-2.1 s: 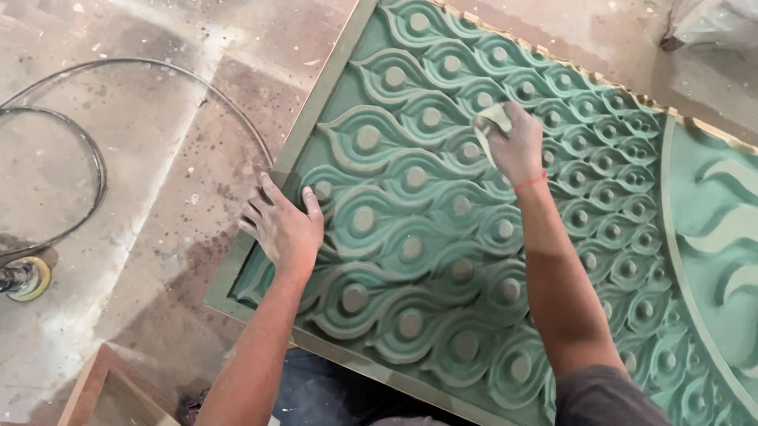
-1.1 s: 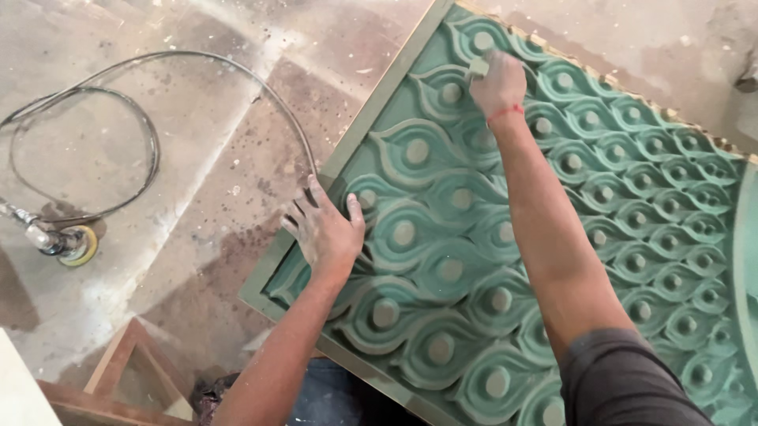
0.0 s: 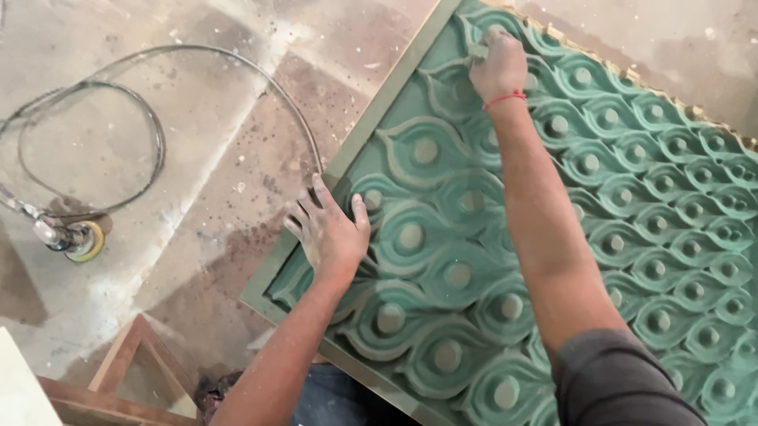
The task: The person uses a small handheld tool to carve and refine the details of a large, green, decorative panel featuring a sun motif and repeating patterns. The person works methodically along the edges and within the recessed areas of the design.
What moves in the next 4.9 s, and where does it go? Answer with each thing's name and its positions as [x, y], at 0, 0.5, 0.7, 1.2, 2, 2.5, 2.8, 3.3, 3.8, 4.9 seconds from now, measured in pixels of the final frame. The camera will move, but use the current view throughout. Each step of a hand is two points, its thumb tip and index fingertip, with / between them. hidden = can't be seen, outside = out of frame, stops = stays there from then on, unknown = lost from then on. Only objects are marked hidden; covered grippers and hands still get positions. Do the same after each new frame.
folded pale green sandpaper: [478, 52] [453, 65] [462, 56] [446, 64] [490, 61] [506, 82] [490, 55] [504, 72] [516, 85] [449, 72]
right hand: [470, 50]/[478, 33] [445, 61]/[435, 45] [448, 55]/[445, 44] [442, 61]/[433, 49] [467, 53]/[476, 45] [496, 75]/[500, 68] [475, 52]/[492, 28] [479, 74]/[500, 54] [512, 95]/[515, 70] [436, 75]/[442, 61]

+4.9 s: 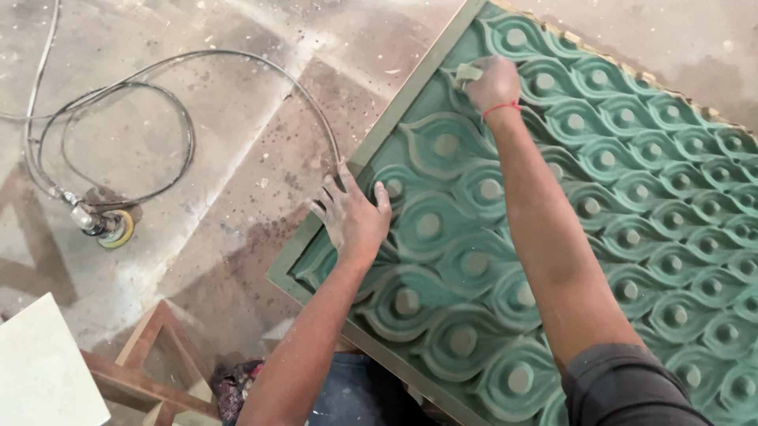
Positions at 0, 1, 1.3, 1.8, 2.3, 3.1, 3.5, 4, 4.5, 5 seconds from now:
folded pale green sandpaper: [468, 73] [472, 94] [470, 89] [471, 84] [460, 81] [459, 72] [460, 67] [457, 74] [461, 88] [471, 108]
left hand: [379, 187]/[337, 163] [381, 186]/[335, 161] [380, 187]/[337, 164] [382, 187]/[336, 163] [381, 188]/[337, 163] [369, 180]/[343, 185] [373, 176]/[348, 187] [369, 178]/[343, 191] [366, 177]/[338, 188] [365, 179]/[336, 193]
right hand: [455, 76]/[462, 63] [457, 95]/[469, 78] [455, 88]/[468, 71] [457, 69]/[473, 60] [463, 69]/[452, 65] [467, 74]/[464, 55] [468, 63]/[463, 50] [469, 72]/[461, 58] [466, 89]/[464, 87] [483, 108]/[468, 102]

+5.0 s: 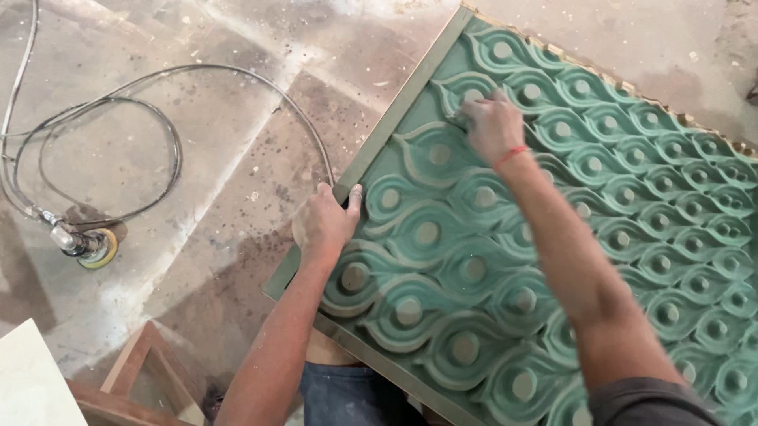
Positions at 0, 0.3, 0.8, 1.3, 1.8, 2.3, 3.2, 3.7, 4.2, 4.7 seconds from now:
folded pale green sandpaper: [461, 118] [496, 117] [507, 112] [467, 117] [460, 119] [454, 120] [463, 87] [470, 102] [467, 89] [467, 80]
right hand: [473, 118]/[458, 113] [502, 118]/[490, 114] [515, 115]/[503, 114] [475, 119]/[463, 116] [507, 121]/[501, 113] [470, 124]/[463, 111] [463, 94]/[469, 78] [465, 103]/[471, 89] [463, 98]/[467, 82] [463, 86]/[468, 72]

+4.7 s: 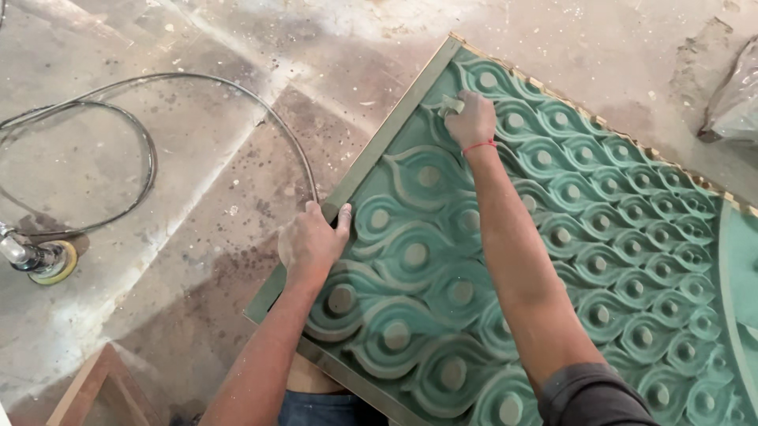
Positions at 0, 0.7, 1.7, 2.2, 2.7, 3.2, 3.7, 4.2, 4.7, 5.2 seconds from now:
folded pale green sandpaper: [452, 105] [458, 107] [453, 107] [461, 101] [477, 108] [481, 118] [495, 124] [485, 123] [478, 127] [477, 122]
right hand: [449, 111]/[454, 98] [449, 113]/[460, 99] [461, 109]/[448, 96] [463, 102]/[463, 91] [474, 109]/[476, 92] [474, 126]/[485, 105] [497, 124]/[495, 108] [478, 127]/[482, 113] [480, 127]/[477, 122] [484, 127]/[478, 114]

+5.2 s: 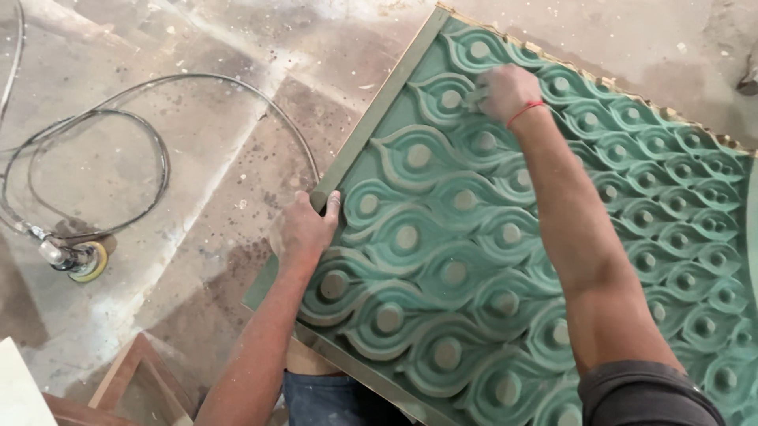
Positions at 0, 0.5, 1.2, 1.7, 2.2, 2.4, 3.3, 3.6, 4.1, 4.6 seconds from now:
folded pale green sandpaper: [476, 96] [474, 82] [473, 102] [469, 100] [467, 100] [453, 101] [447, 85] [445, 82] [446, 84] [460, 74]
right hand: [484, 100]/[476, 88] [460, 89]/[473, 71] [474, 100]/[470, 94] [470, 99]/[461, 95] [459, 99]/[458, 92] [444, 100]/[449, 91] [443, 92]/[446, 76] [444, 88]/[449, 70] [444, 88]/[451, 73] [450, 69]/[455, 60]

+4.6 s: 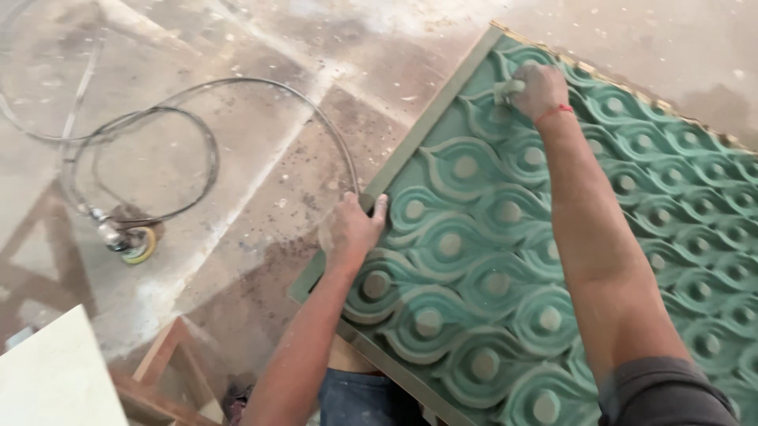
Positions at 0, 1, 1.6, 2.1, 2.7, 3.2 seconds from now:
folded pale green sandpaper: [508, 90] [497, 90] [521, 89] [488, 96] [533, 113] [488, 95]
right hand: [499, 85]/[504, 76] [492, 94]/[496, 82] [503, 96]/[522, 81] [481, 97]/[481, 78] [523, 103]/[537, 94] [488, 98]/[477, 89]

